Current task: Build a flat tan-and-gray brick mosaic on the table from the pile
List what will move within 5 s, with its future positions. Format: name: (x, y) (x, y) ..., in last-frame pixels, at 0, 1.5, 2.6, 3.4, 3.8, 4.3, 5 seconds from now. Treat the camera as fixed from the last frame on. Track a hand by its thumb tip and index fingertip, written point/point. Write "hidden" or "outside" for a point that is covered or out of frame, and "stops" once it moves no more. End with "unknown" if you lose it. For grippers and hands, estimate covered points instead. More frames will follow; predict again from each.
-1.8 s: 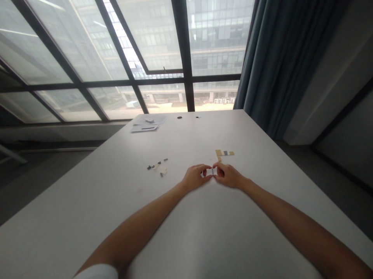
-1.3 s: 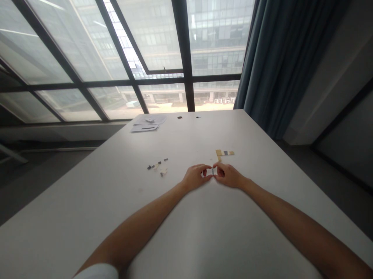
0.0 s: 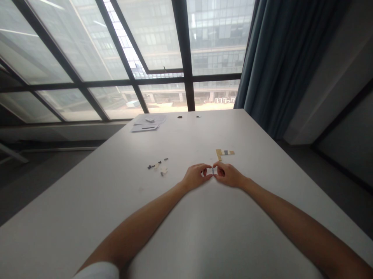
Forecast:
small gray brick: (213, 170) (213, 171) (225, 160) (225, 159) (225, 158) (224, 159) (221, 160)
left hand: (211, 175)/(212, 169) (212, 174)/(212, 168) (208, 170)/(211, 168) (208, 170)/(212, 169) (208, 170)/(212, 169) (211, 164)/(212, 163) (218, 161)/(217, 161)
right hand: (216, 176)/(214, 170) (216, 175)/(213, 169) (225, 161)/(226, 158) stops

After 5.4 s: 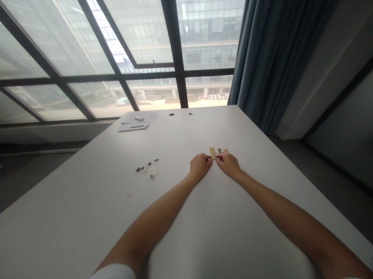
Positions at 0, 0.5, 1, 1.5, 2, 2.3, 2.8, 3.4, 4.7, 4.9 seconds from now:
right hand: (218, 159)/(216, 158) (217, 159)/(216, 158) (217, 159)/(216, 158) (218, 159)/(216, 158) (221, 157)/(217, 158) (215, 172)/(214, 176) stops

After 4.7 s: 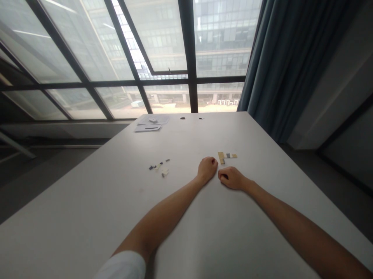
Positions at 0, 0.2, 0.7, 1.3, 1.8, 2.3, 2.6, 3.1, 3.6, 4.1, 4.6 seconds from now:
small white brick: hidden hidden hidden hidden hidden hidden hidden (157, 167) (198, 166) (215, 170) (217, 171)
left hand: (215, 161)/(216, 165) (215, 161)/(216, 165) (215, 161)/(216, 165) (213, 151)/(215, 154) (177, 143)/(180, 145) (156, 169)/(156, 168) (155, 171)/(156, 170) (156, 169)/(158, 169) (197, 167)/(199, 166) (212, 173)/(214, 171) (215, 174)/(214, 170)
right hand: (223, 177)/(221, 181) (223, 178)/(221, 182) (223, 178)/(222, 181) (222, 178)/(222, 182) (223, 178)/(222, 182) (223, 178)/(223, 182) (223, 178)/(223, 182) (223, 178)/(222, 182) (222, 177)/(221, 181) (222, 172)/(218, 172) (221, 173)/(219, 174)

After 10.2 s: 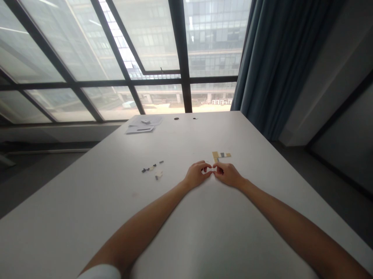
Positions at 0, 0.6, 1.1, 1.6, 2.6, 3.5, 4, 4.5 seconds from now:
small white brick: (213, 170) (212, 168) (225, 158) (223, 160) stops
right hand: (215, 172)/(213, 169) (215, 171)/(213, 168) (225, 159)/(225, 157) (224, 162)/(224, 161) (223, 163)/(222, 163) stops

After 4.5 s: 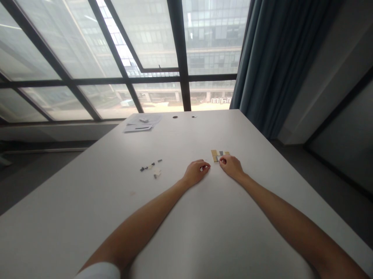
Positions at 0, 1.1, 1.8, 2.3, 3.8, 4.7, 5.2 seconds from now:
left hand: (208, 167)/(210, 168) (203, 163)/(204, 167) (204, 165)/(204, 171) (204, 165)/(204, 170) (205, 166)/(206, 169) (157, 168)/(152, 163) (161, 176)/(154, 175)
right hand: (221, 162)/(220, 162) (213, 179)/(214, 183) stops

